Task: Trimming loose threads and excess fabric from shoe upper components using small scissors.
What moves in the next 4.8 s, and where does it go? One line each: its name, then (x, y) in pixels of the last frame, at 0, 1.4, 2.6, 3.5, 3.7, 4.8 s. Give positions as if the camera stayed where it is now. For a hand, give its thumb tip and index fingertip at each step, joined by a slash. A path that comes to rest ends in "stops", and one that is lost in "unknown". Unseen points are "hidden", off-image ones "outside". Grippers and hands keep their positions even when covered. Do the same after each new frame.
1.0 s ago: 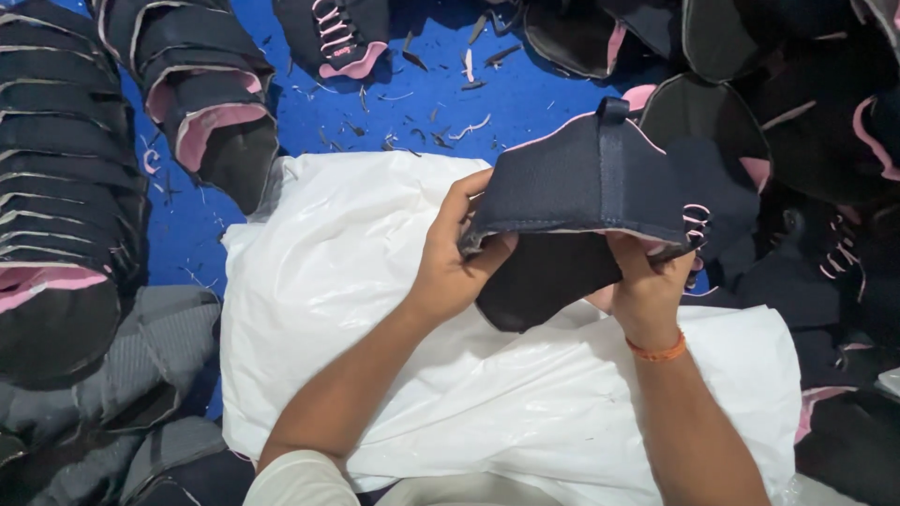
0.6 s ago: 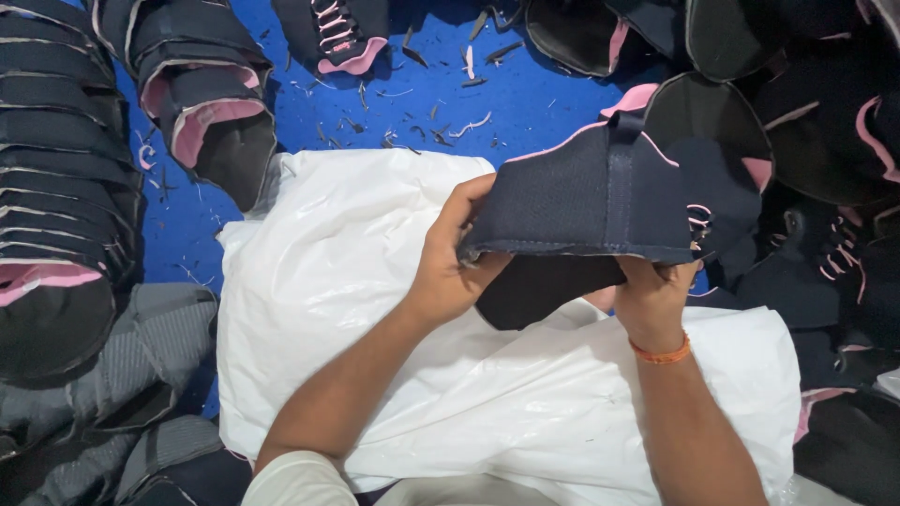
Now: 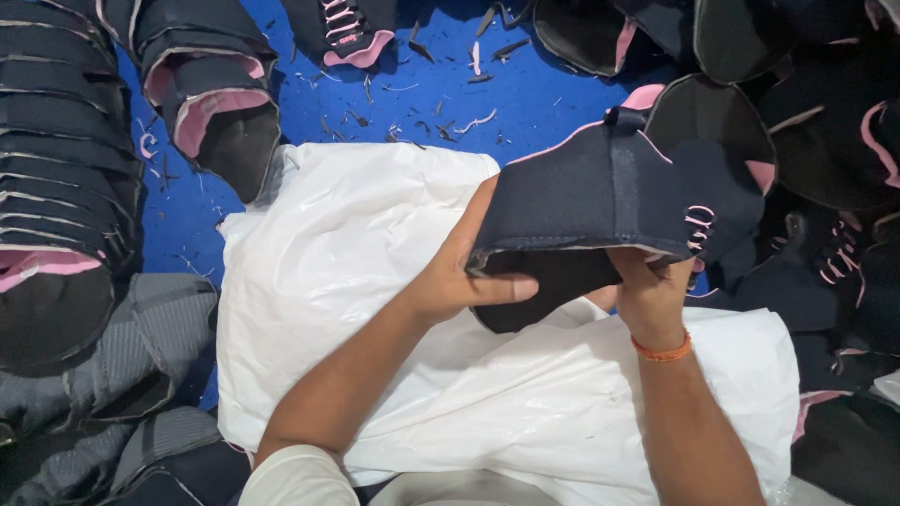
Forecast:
navy shoe upper with pink lining: (579, 218) (722, 194) (686, 192) (580, 259) (578, 261) (599, 268)
small metal thread scissors: (664, 261) (823, 260) (790, 233) (675, 270) (676, 269) hidden
left hand: (532, 279)/(522, 177) (613, 244)/(627, 218) (579, 211)/(587, 197) (542, 264)/(531, 200) (541, 260)/(529, 204) (566, 292)/(551, 213)
right hand: (615, 244)/(623, 237) (766, 224)/(802, 204) (729, 216)/(742, 194) (619, 262)/(619, 238) (622, 264)/(621, 238) (630, 284)/(627, 276)

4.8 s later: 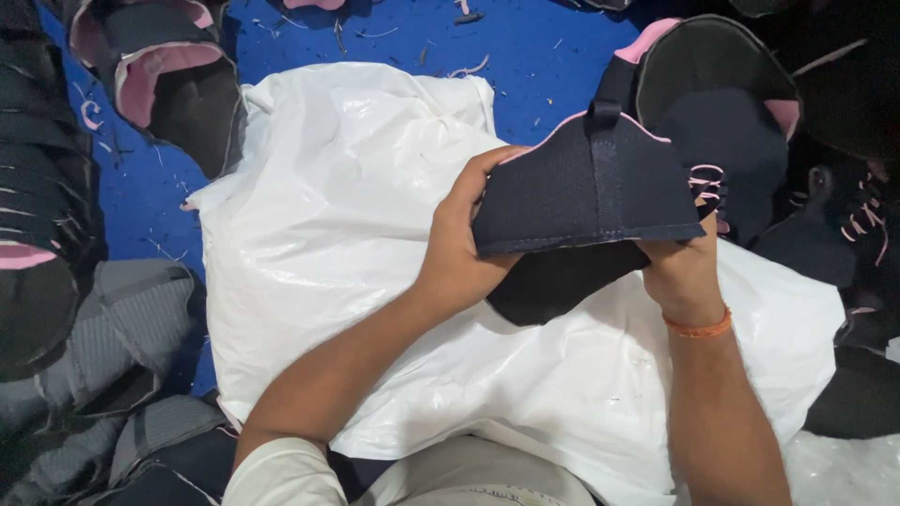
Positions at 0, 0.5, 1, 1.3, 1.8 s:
navy shoe upper with pink lining: (584, 211) (470, 132) (230, 125) (206, 106) (154, 83)
small metal thread scissors: hidden (648, 197) (649, 176) (628, 183) (574, 205)
left hand: (548, 237)/(526, 150) (393, 159)/(376, 65) (169, 127)/(148, 104) (156, 103)/(99, 90) (228, 87)/(174, 71)
right hand: (618, 227)/(614, 219) (596, 204)/(603, 188) (603, 186)/(602, 181) (586, 192)/(589, 183) (560, 206)/(561, 190)

